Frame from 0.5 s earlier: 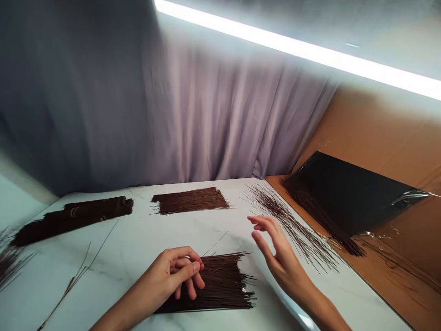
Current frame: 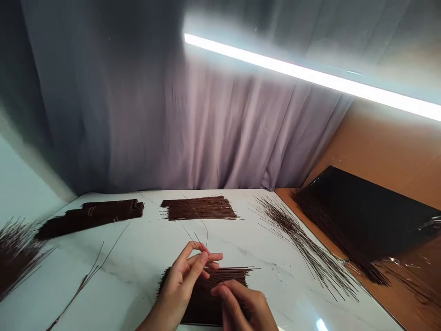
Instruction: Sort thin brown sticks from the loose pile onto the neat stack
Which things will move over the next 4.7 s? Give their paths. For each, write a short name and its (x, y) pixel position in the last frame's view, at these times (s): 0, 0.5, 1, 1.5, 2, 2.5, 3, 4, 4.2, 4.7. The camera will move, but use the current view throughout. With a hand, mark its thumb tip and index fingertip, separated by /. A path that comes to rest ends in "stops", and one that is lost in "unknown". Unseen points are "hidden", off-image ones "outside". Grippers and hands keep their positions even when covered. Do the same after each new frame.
thin brown stick: hidden hidden hidden hidden hidden (193, 258) (189, 260) (205, 249) (197, 249) (195, 253)
thin brown stick: hidden hidden hidden hidden hidden hidden hidden (222, 245) (219, 251) (214, 250)
left hand: (207, 252)/(209, 257) (200, 262)/(204, 257) (200, 209)/(201, 208) (202, 210)/(202, 203) (190, 207)/(193, 211) (206, 258)/(204, 269) (207, 265)/(203, 277) (208, 252)/(211, 260) (212, 240)/(214, 258) (218, 246)/(220, 256)

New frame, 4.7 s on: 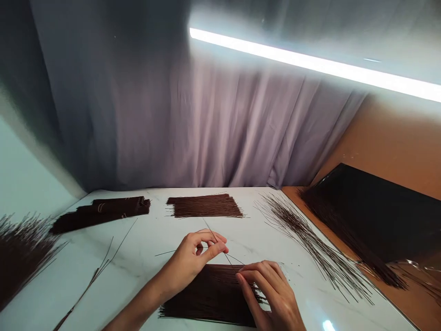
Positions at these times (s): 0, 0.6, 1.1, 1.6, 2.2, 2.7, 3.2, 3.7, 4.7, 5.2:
thin brown stick: (203, 250) (209, 248) (199, 234) (193, 234) (217, 258) stops
thin brown stick: (222, 248) (227, 246) (231, 244) (211, 236) (223, 245) (227, 248) (225, 250) (223, 249) stops
left hand: (227, 244)/(228, 254) (219, 238)/(215, 257) (205, 224)/(210, 228) (207, 221)/(205, 234) (230, 250)/(228, 260) (231, 249)/(229, 266) (230, 250)/(227, 264) (229, 249)/(226, 265) (232, 251)/(229, 272) (230, 249)/(229, 268)
right hand: (246, 279)/(242, 285) (270, 257)/(266, 251) (249, 275)/(245, 272) (243, 277)/(241, 279) (241, 275)/(233, 272) (241, 279)/(239, 287) (242, 277)/(241, 289) (241, 279)/(237, 285) (242, 280)/(238, 285) (244, 283)/(236, 285)

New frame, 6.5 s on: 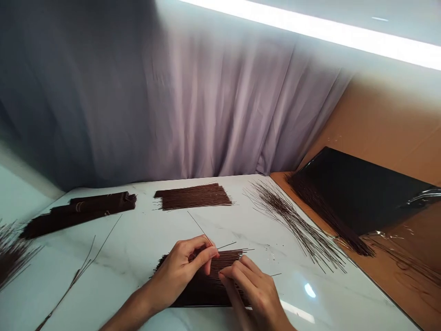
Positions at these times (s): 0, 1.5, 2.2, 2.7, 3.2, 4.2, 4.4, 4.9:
thin brown stick: (203, 252) (206, 266) (205, 286) (201, 284) (201, 261) (192, 254) (191, 271) (199, 301)
thin brown stick: (207, 239) (212, 251) (216, 260) (217, 259) (209, 242) (196, 241) (197, 249) (211, 267)
left hand: (217, 244)/(210, 269) (221, 255)/(220, 278) (223, 276)/(221, 299) (223, 272)/(216, 301) (220, 246)/(220, 268) (213, 252)/(206, 260) (213, 267)/(204, 272) (225, 299)/(214, 303)
right hand: (229, 274)/(222, 285) (229, 263)/(229, 275) (235, 263)/(232, 272) (236, 262)/(231, 270) (235, 261)/(228, 267) (248, 256)/(251, 267) (248, 253)/(251, 266) (243, 259)/(213, 248)

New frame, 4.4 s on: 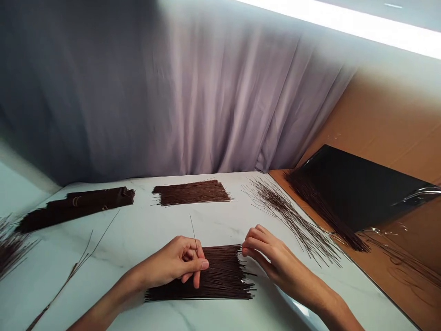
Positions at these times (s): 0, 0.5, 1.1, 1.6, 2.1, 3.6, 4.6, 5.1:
thin brown stick: (189, 265) (197, 294) (193, 279) (191, 265) (191, 263) (197, 229) hidden hidden
thin brown stick: (196, 244) (210, 261) hidden hidden hidden hidden hidden hidden
left hand: (211, 261)/(202, 266) (223, 292)/(211, 296) (220, 274)/(210, 281) (214, 258)/(207, 267) (213, 257)/(206, 266) (204, 230)/(202, 236) (198, 191)/(198, 184) (194, 195)/(194, 187)
right hand: (246, 248)/(249, 261) (241, 253)/(211, 242) (238, 256)/(223, 252) (242, 250)/(227, 252) (239, 245)/(232, 233) (221, 248)/(222, 269) (210, 276)/(219, 272) (217, 273)/(220, 273)

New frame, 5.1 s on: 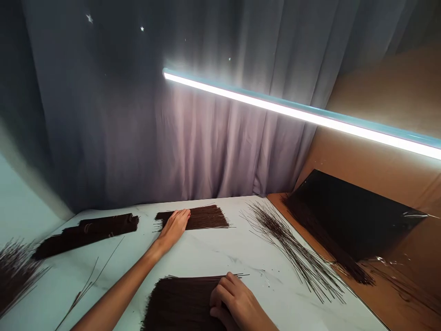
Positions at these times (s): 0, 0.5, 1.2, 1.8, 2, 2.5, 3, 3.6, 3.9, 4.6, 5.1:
thin brown stick: hidden hidden (182, 278) (177, 290) (177, 289) (177, 278) (178, 268) (181, 271) (179, 272) (183, 278) (184, 280)
thin brown stick: hidden hidden hidden hidden hidden hidden (180, 259) (180, 265) (181, 266) (182, 270) (181, 271)
left hand: (194, 221)/(194, 213) (176, 224)/(182, 228) (186, 276)/(191, 285) (195, 295)/(204, 299) (189, 291)/(200, 295) (187, 308)/(204, 302) (181, 259)/(183, 282) (184, 263)/(185, 283) (183, 264)/(183, 282) (188, 269)/(188, 286) (188, 271)/(188, 289)
right hand: (214, 308)/(215, 307) (223, 293)/(226, 299) (226, 298)/(227, 304) (224, 287)/(225, 291) (219, 295)/(219, 273) (244, 258)/(246, 269) (220, 291)/(219, 300) (218, 294)/(221, 313) (218, 298)/(219, 312) (211, 305)/(208, 312) (211, 303)/(208, 313)

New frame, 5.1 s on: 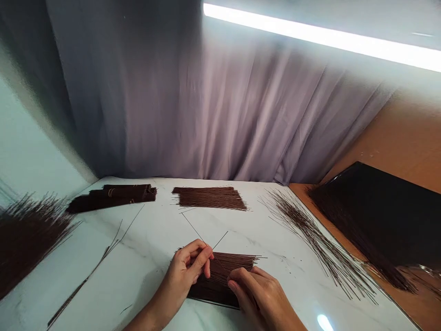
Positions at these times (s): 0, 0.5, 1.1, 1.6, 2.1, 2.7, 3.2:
thin brown stick: (208, 254) (214, 261) (221, 271) (221, 273) (230, 325) (234, 311) hidden
thin brown stick: (205, 245) (208, 248) (212, 253) (212, 252) (216, 260) (221, 271) (211, 255)
left hand: (214, 246)/(212, 262) (218, 253)/(216, 271) (222, 260)/(222, 281) (223, 264)/(222, 284) (232, 317)/outside (237, 301)/(227, 327) (225, 263)/(223, 283)
right hand: (236, 279)/(231, 287) (235, 283)/(231, 290) (230, 283)/(227, 275) (229, 280)/(228, 286) (245, 293)/(250, 309) (242, 281)/(247, 294) (238, 278)/(239, 292)

